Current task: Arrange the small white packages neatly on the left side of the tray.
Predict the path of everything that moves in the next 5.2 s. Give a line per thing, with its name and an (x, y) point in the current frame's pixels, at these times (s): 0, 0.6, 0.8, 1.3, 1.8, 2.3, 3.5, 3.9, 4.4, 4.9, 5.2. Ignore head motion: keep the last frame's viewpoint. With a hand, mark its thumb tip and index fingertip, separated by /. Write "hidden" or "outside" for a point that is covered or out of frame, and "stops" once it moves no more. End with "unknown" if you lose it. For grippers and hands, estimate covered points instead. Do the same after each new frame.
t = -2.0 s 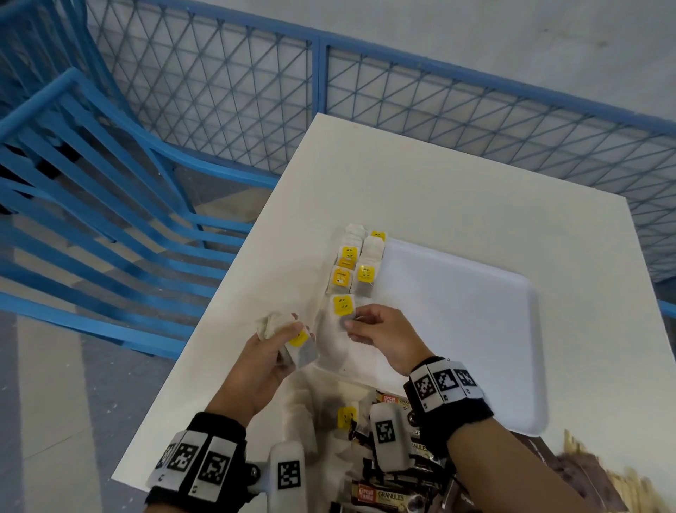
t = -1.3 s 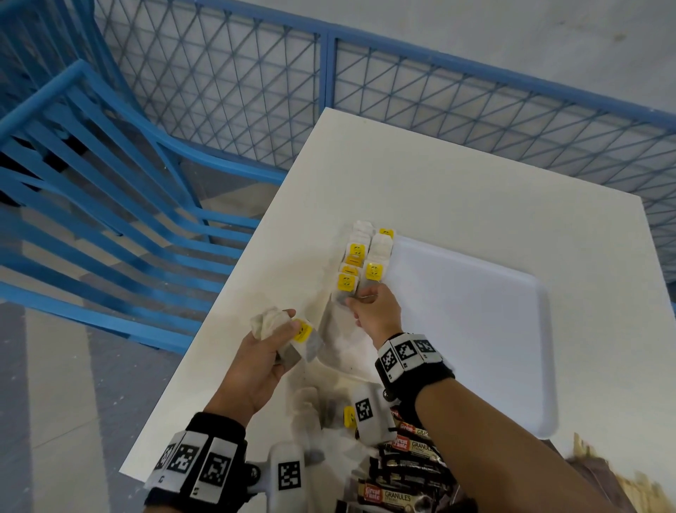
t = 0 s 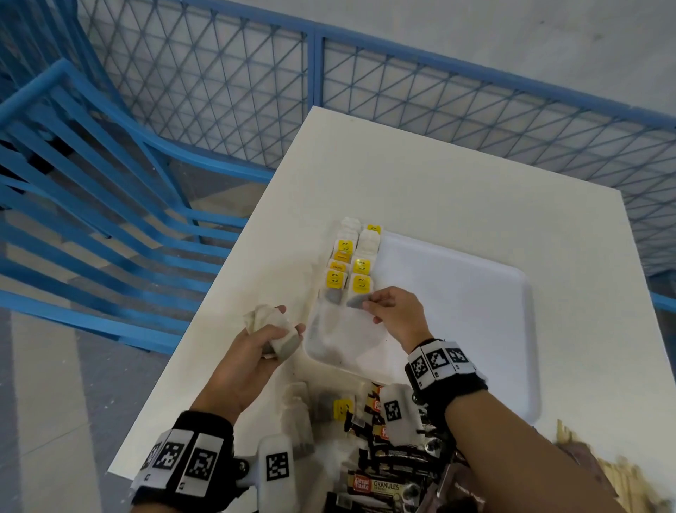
white tea bag with yellow tag: (360, 289) (358, 279) (358, 279) (362, 273) stops
plain white tea bag: hidden hidden (298, 343) (307, 343) (341, 309) (355, 288) stops
plain white tea bag: hidden hidden hidden hidden hidden hidden (324, 346) (337, 340) (310, 335) (331, 300) (327, 295)
bunch of white tea bags: (271, 327) (274, 324) (273, 323) (281, 323) (278, 325) (278, 326) (305, 340) (295, 336) (282, 328) (267, 331) (272, 331)
left hand: (286, 325)/(290, 307) (295, 326)/(293, 307) (296, 321)/(292, 303) (305, 321)/(303, 313) (288, 328)/(294, 317) (294, 326)/(299, 319) (312, 320)/(329, 327) (313, 320)/(321, 322) (309, 336)/(306, 323) (282, 330)/(287, 325) (288, 336)/(292, 327)
right hand: (364, 303)/(370, 301) (361, 289)/(367, 288) (361, 288)/(372, 287) (313, 333)/(310, 331) (347, 325)/(346, 319) (353, 302)/(365, 300) (329, 337)/(337, 331) (341, 335)/(351, 330) (325, 348)/(325, 344) (338, 312)/(346, 305) (332, 305)/(350, 292)

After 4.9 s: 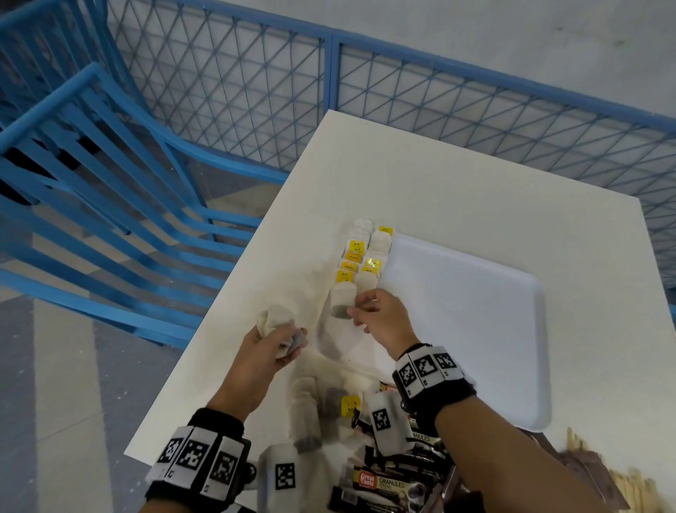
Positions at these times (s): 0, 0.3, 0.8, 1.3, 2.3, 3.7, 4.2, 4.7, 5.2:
plain white tea bag: hidden hidden hidden (324, 331) (346, 333) (362, 296) stops
plain white tea bag: hidden hidden hidden hidden hidden hidden (326, 321) (351, 319) (329, 347)
bunch of white tea bags: (279, 326) (284, 326) (293, 325) (309, 339) (312, 324) (291, 320) (307, 334) (301, 336) (297, 333)
left hand: (293, 326)/(298, 321) (299, 331)/(303, 323) (306, 328)/(310, 317) (336, 346)/(338, 328) (330, 334)/(333, 320) (295, 321)/(303, 314) (321, 332)/(327, 330) (310, 331)/(316, 332) (324, 335)/(317, 339)
right hand: (348, 310)/(357, 304) (343, 304)/(360, 291) (344, 296)/(357, 292) (323, 328)/(322, 315) (340, 333)/(351, 314) (360, 305)/(376, 298) (333, 321)/(333, 307) (360, 319)/(365, 317) (337, 347)/(340, 338)

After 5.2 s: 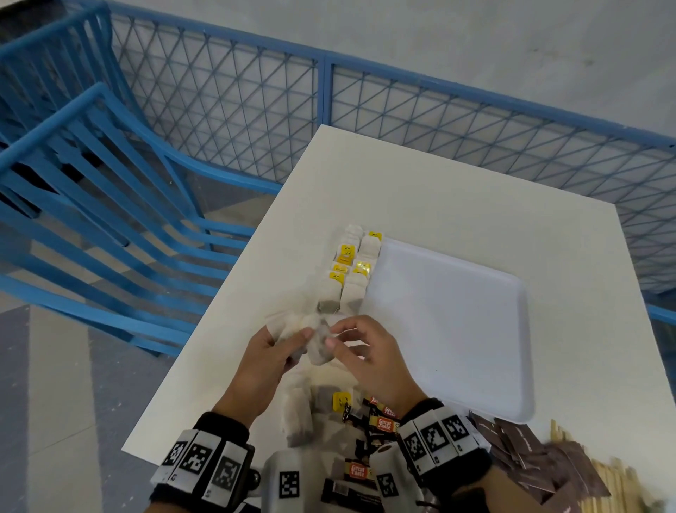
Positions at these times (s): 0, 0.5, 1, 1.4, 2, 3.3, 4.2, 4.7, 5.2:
plain white tea bag: (320, 342) (336, 319) (327, 305) (329, 298) stops
plain white tea bag: hidden (290, 326) (284, 326) (292, 327) (333, 326) (351, 309) stops
bunch of white tea bags: (289, 328) (276, 329) (272, 329) (275, 328) (304, 327) (329, 310) stops
white tea bag with yellow tag: (335, 401) (335, 401) (335, 401) (335, 401) (335, 401) (335, 401) (335, 400) (360, 354) (353, 323)
bunch of white tea bags: (298, 413) (298, 413) (298, 413) (298, 413) (298, 413) (298, 413) (301, 404) (285, 403) (278, 390)
left hand: (315, 329)/(309, 335) (290, 327)/(298, 321) (283, 330)/(290, 319) (291, 331)/(295, 318) (308, 331)/(321, 320) (323, 318)/(318, 314) (308, 418)/(301, 376) (288, 398)/(286, 386) (283, 383)/(289, 379)
right hand: (327, 341)/(330, 333) (337, 327)/(344, 324) (330, 310)/(342, 301) (318, 301)/(325, 309) (336, 327)/(339, 327) (355, 313)/(366, 307) (331, 397)/(333, 380) (357, 353)/(349, 341) (351, 324)/(352, 317)

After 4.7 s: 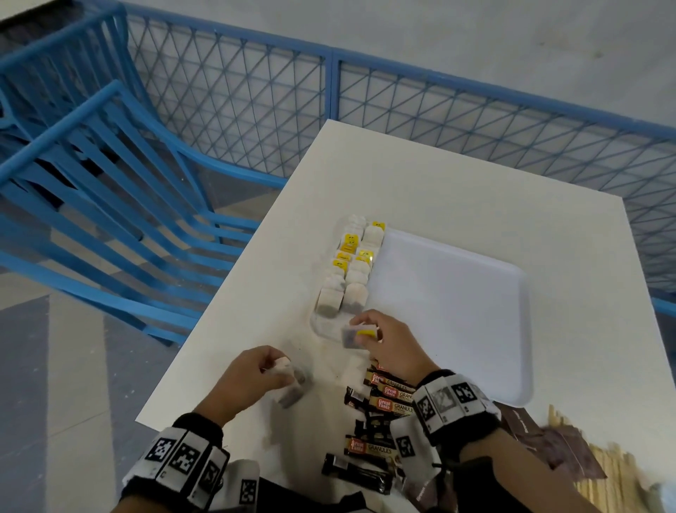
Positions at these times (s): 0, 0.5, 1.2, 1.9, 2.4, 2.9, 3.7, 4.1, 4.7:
white tea bag with yellow tag: (360, 335) (355, 307) (354, 302) stops
bunch of white tea bags: (288, 381) (282, 367) (300, 344) (296, 345) (291, 344) (304, 337) (323, 312) (324, 306) (321, 311)
plain white tea bag: hidden hidden hidden (344, 336) (347, 312) (349, 305) stops
plain white tea bag: hidden hidden hidden hidden hidden (317, 324) (345, 326) (336, 322) (335, 322)
left hand: (292, 377)/(289, 365) (286, 361)/(292, 358) (308, 338)/(311, 345) (299, 348)/(309, 336) (299, 354)/(302, 341) (311, 335)/(320, 326) (324, 316)/(321, 312) (323, 312)/(322, 297) (360, 368)/(360, 362)
right hand: (358, 335)/(351, 324) (353, 308)/(354, 302) (324, 305)/(330, 313) (347, 340)/(348, 339) (349, 319)/(359, 316) (328, 324)/(330, 323) (348, 334)/(359, 325) (340, 331)/(355, 318) (405, 355)/(404, 357)

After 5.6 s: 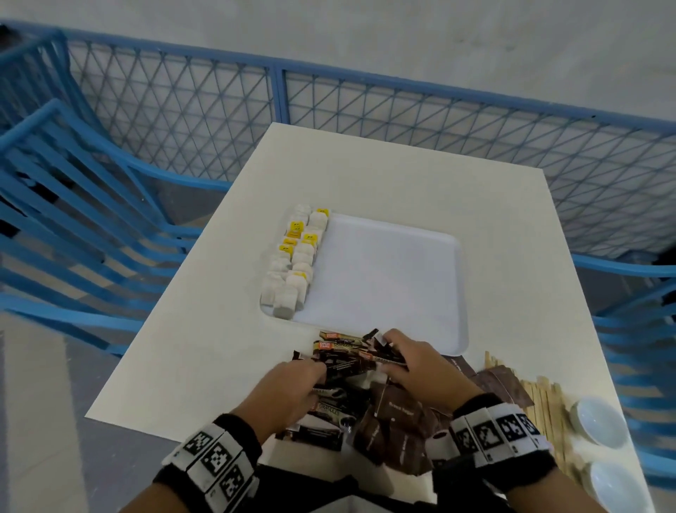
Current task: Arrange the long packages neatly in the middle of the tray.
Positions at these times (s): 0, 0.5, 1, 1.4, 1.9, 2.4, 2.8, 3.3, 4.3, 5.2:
bunch of long black coffee sachets: (340, 379) (338, 393) (330, 382) (340, 383) (354, 374) (348, 359) (337, 344) (334, 334) (284, 223) (260, 177)
pair of long black and gold coffee sachets: hidden hidden hidden (377, 348) (403, 348) (402, 333) (352, 310) hidden hidden hidden
left hand: (320, 385)/(326, 374) (317, 435)/(316, 400) (284, 415)/(279, 406) (313, 388)/(306, 383) (322, 362)/(340, 348) (328, 360)/(328, 350) (336, 337)/(349, 330) (348, 322)/(352, 316) (326, 257)/(318, 239) (296, 255)/(303, 251)
right hand: (377, 363)/(377, 345) (334, 405)/(344, 366) (337, 395)/(343, 380) (373, 361)/(370, 363) (396, 366)/(391, 355) (392, 347)/(390, 342) (337, 321)/(346, 311) (322, 348)/(326, 321) (321, 257)/(295, 257) (304, 265)/(314, 255)

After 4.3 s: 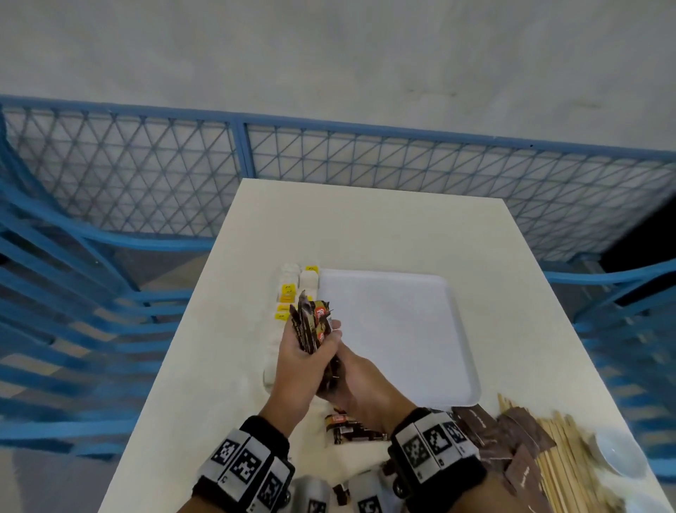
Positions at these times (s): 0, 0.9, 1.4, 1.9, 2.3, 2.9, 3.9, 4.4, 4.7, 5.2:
bunch of long black coffee sachets: (314, 333) (282, 321) (284, 314) (277, 322) (274, 320) (263, 323) (275, 322) (271, 318) stops
long black and gold coffee sachet: hidden (305, 336) (312, 318) (322, 306) (319, 301) (344, 279) (341, 270) (340, 263) stops
long black and gold coffee sachet: hidden hidden hidden hidden hidden hidden hidden (291, 321) (299, 319) (310, 314)
left hand: (336, 333)/(324, 314) (310, 341)/(308, 326) (315, 327)/(308, 307) (311, 319)/(303, 315) (301, 312)/(298, 310) (292, 317)/(288, 310) (303, 320)/(301, 314) (298, 303)/(297, 300) (300, 303)/(296, 298) (305, 309)/(301, 300)
right hand: (331, 334)/(304, 337) (313, 343)/(320, 329) (321, 327)/(329, 321) (336, 317)/(336, 309) (339, 309)/(331, 301) (361, 280)/(356, 276) (344, 298)/(336, 272) (307, 313)/(306, 321) (309, 335)/(308, 324) (325, 318)/(319, 311)

